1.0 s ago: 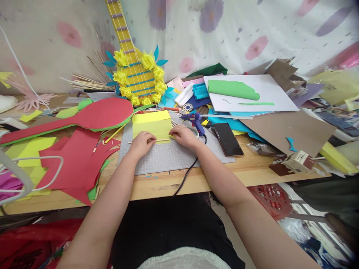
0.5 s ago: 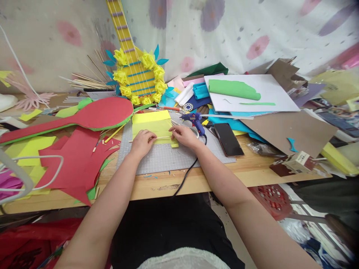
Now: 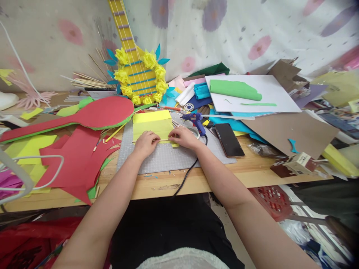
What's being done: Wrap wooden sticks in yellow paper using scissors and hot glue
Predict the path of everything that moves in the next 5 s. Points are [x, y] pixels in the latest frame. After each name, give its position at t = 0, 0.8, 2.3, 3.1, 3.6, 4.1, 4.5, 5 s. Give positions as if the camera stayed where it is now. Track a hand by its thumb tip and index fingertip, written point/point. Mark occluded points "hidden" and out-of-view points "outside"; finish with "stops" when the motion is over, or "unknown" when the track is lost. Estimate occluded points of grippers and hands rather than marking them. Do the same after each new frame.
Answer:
wooden stick: [161, 141] [160, 141] [156, 133] hidden hidden hidden hidden hidden
white-handled scissors: [189, 130] [189, 130] [181, 130] [200, 142] [201, 142] [194, 141] [194, 140] [171, 126]
small yellow paper scrap: [176, 146] [176, 146] [176, 146] [176, 146] [172, 142] [171, 144] [169, 142] [127, 127]
left hand: [158, 140]/[160, 141] [157, 142]/[157, 141] [154, 134]/[154, 133] [171, 141]/[168, 141] [172, 143]/[169, 143] [175, 144]/[174, 143] [174, 142]/[171, 141] [130, 130]/[120, 121]
right hand: [171, 138]/[170, 137] [173, 134]/[171, 135] [188, 134]/[188, 127] [200, 150]/[207, 150] [200, 143]/[205, 150] [194, 142]/[199, 149] [193, 142]/[199, 146] [172, 134]/[177, 134]

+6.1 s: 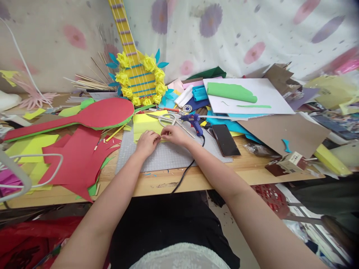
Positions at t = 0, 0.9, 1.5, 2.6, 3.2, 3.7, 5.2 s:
wooden stick: [160, 137] [146, 122] [152, 138] [151, 134] [152, 135] [154, 138] [156, 140]
blue hot glue gun: [193, 120] [193, 120] [181, 131] [174, 136] [174, 134] [175, 132] [180, 128]
left hand: [159, 139]/[160, 140] [144, 127]/[147, 124] [153, 130]/[153, 129] [150, 129]/[151, 128] [153, 130]/[153, 129] [156, 130]/[155, 130] [160, 135]/[160, 135]
right hand: [162, 136]/[162, 136] [192, 125]/[196, 124] [182, 135]/[182, 140] [175, 141]/[180, 147] [175, 139]/[180, 144] [175, 138]/[180, 144] [178, 132]/[185, 138]

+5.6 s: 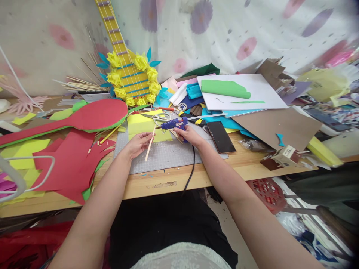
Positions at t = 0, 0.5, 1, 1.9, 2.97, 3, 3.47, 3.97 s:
wooden stick: [151, 140] [151, 142] [152, 142] [145, 130] [148, 127] [146, 118] [152, 104] [148, 131]
blue hot glue gun: [175, 125] [176, 122] [177, 121] [188, 118] stops
left hand: [154, 136]/[155, 135] [154, 137]/[155, 136] [154, 137]/[155, 136] [145, 127]/[142, 128] [141, 126]/[139, 124] [141, 126]/[138, 123] [133, 130]/[134, 132] [118, 123]/[122, 128]
right hand: [172, 129]/[180, 134] [174, 127]/[180, 131] [175, 125]/[180, 130] [184, 122]/[191, 121] [151, 129]/[154, 130] [151, 127]/[154, 128] [152, 110]/[154, 114] [162, 130]/[164, 131]

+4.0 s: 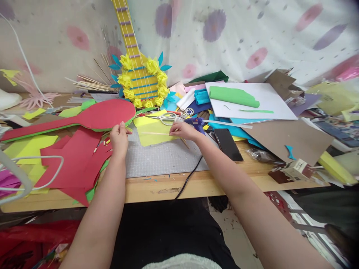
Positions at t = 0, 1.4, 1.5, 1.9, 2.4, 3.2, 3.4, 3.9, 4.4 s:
wooden stick: [155, 134] [157, 140] stops
left hand: [127, 124]/[129, 129] [149, 142]/[147, 142] [150, 143]/[147, 142] [150, 144]/[148, 144] [150, 144]/[147, 144] [153, 136]/[156, 133] [159, 140]/[162, 138] [148, 133]/[150, 129] [152, 136]/[155, 130]
right hand: [170, 134]/[171, 135] [171, 136]/[171, 139] [171, 137]/[171, 139] [173, 136]/[171, 137] [179, 134]/[177, 130] [184, 137]/[179, 131] [186, 136]/[182, 131] [179, 134]/[173, 134] [179, 136]/[173, 137]

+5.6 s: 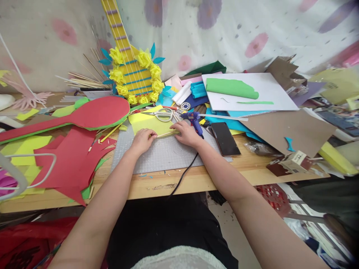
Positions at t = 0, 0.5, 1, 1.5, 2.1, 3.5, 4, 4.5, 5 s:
left hand: [155, 136]/[157, 137] [156, 136]/[157, 137] [161, 138]/[159, 137] [159, 136]/[160, 137] [160, 133]/[161, 128] [170, 142]/[170, 131] [169, 140]/[170, 131] [156, 137]/[156, 137] [157, 140]/[159, 138]
right hand: [176, 135]/[171, 130] [174, 133]/[170, 131] [174, 132]/[171, 131] [173, 133]/[170, 131] [172, 132]/[169, 131] [173, 132]/[169, 131] [173, 131]/[168, 129] [172, 133]/[168, 130] [168, 135]/[167, 134]

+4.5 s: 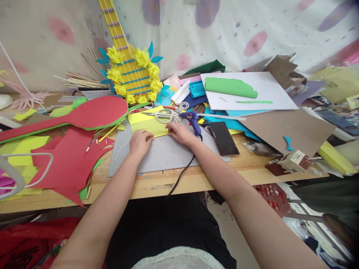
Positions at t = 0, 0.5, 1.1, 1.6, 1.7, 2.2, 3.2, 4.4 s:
wooden stick: [155, 136] [156, 138] [160, 137] [158, 137] [159, 136] [147, 134] [144, 130] [136, 126]
white-handled scissors: [160, 115] [160, 115] [160, 115] [160, 115] [160, 115] [160, 115] [158, 119] [167, 118]
left hand: [154, 137]/[155, 137] [156, 140]/[157, 138] [157, 138]/[160, 139] [155, 141]/[160, 138] [156, 141]/[159, 137] [160, 135]/[161, 136] [151, 130]/[152, 133] [141, 129]/[142, 128]
right hand: [170, 133]/[166, 130] [166, 135]/[166, 134] [177, 132]/[167, 129] [171, 135]/[164, 132] [168, 136]/[162, 133] [166, 132]/[163, 131] [165, 124]/[163, 121] [162, 123]/[164, 124]

